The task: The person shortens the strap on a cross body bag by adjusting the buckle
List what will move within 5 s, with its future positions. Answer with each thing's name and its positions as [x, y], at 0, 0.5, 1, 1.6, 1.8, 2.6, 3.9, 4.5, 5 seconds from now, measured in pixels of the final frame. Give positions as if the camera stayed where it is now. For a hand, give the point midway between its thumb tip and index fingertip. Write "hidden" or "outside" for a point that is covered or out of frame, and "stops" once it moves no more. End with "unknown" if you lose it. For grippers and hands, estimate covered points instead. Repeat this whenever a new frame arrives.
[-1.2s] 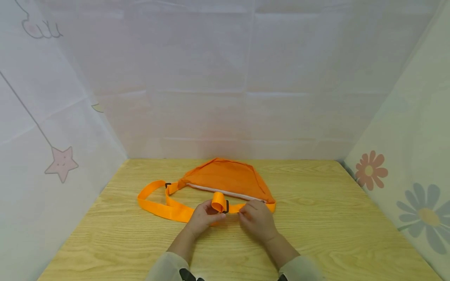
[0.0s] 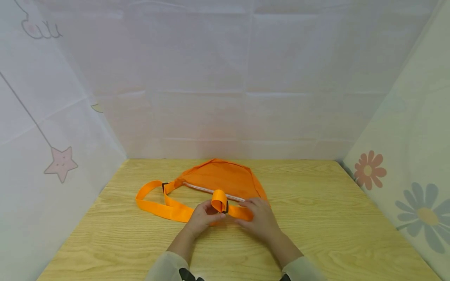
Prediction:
left hand: [229, 210] [229, 210] [229, 210] [229, 210] [231, 210] [232, 212] [239, 219] [234, 224] [228, 224]

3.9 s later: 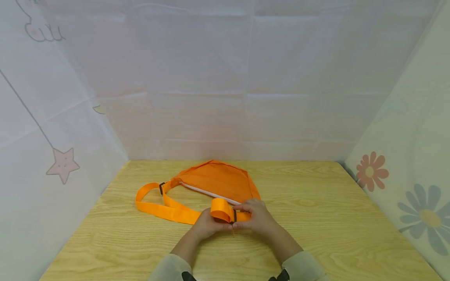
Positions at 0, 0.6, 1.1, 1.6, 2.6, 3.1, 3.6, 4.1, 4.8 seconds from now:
left hand: [236, 220] [231, 225] [226, 225] [215, 217] [182, 217] [178, 217] [183, 220] [231, 218] [241, 218]

